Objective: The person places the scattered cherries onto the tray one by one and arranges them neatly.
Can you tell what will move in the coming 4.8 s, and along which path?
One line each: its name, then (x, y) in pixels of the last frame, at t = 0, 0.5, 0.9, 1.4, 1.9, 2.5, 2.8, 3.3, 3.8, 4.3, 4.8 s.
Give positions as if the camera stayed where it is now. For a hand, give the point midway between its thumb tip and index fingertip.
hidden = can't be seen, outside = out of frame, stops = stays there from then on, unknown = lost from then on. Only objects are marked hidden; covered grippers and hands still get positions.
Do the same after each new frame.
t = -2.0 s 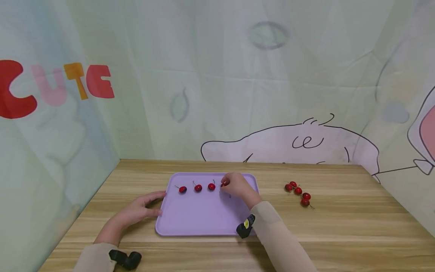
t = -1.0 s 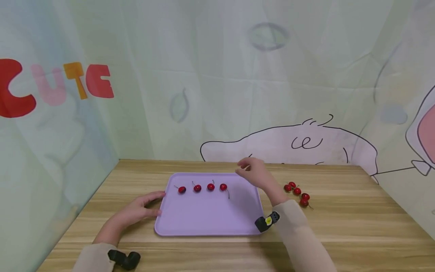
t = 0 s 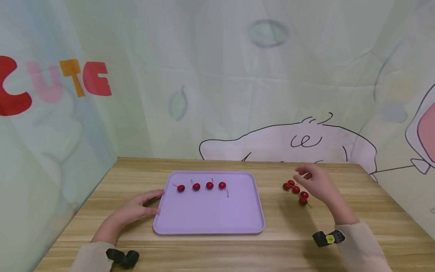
red cherry: (302, 200) (302, 200) (302, 201) (301, 200) (301, 199) (298, 187) (289, 179) (268, 169) (252, 169) (242, 174) (237, 179)
right hand: (284, 173) (290, 190) (290, 196) (289, 199) (289, 199) (285, 186) (277, 178) (257, 169) (242, 169) (231, 173) (227, 178)

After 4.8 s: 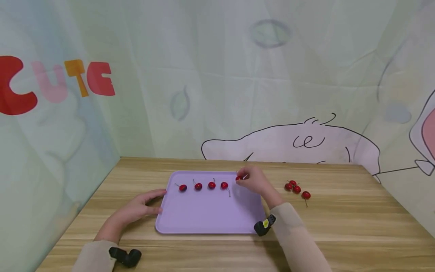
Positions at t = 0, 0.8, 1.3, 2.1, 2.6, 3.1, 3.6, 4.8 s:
right hand: (229, 178) (227, 184) (228, 185) (228, 185) (243, 172) (270, 168) (291, 178) (294, 191)

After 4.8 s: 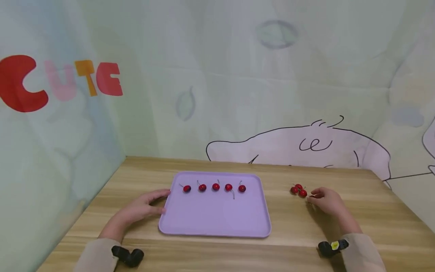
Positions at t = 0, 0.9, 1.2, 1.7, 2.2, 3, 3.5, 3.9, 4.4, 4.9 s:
red cherry: (313, 197) (309, 188) (299, 176) (267, 158) (232, 154) (195, 181) (186, 198) (184, 205) stops
right hand: (300, 195) (297, 186) (285, 176) (254, 157) (219, 155) (182, 181) (175, 198) (173, 206) stops

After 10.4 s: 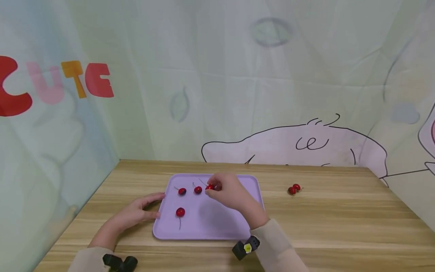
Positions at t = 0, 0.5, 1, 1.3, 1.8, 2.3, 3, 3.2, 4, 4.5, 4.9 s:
red cherry: (210, 188) (203, 197) (203, 205) (202, 207) (201, 208) stops
right hand: (199, 188) (193, 198) (192, 207) (192, 209) (192, 210) (197, 200) (272, 168) (281, 174) (282, 187) (279, 189) (280, 190)

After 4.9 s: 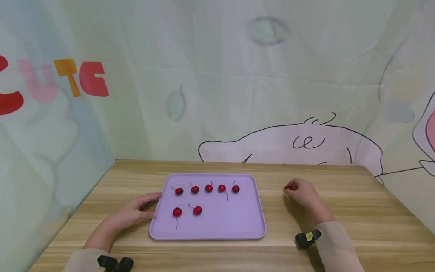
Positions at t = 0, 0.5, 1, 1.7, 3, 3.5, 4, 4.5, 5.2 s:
dark red cherry: (287, 189) (288, 188) (288, 189) (288, 185) (235, 181) (218, 193) (212, 203) (211, 207) (211, 209)
right hand: (277, 189) (277, 189) (277, 189) (276, 185) (224, 182) (209, 194) (203, 203) (203, 206) (202, 209)

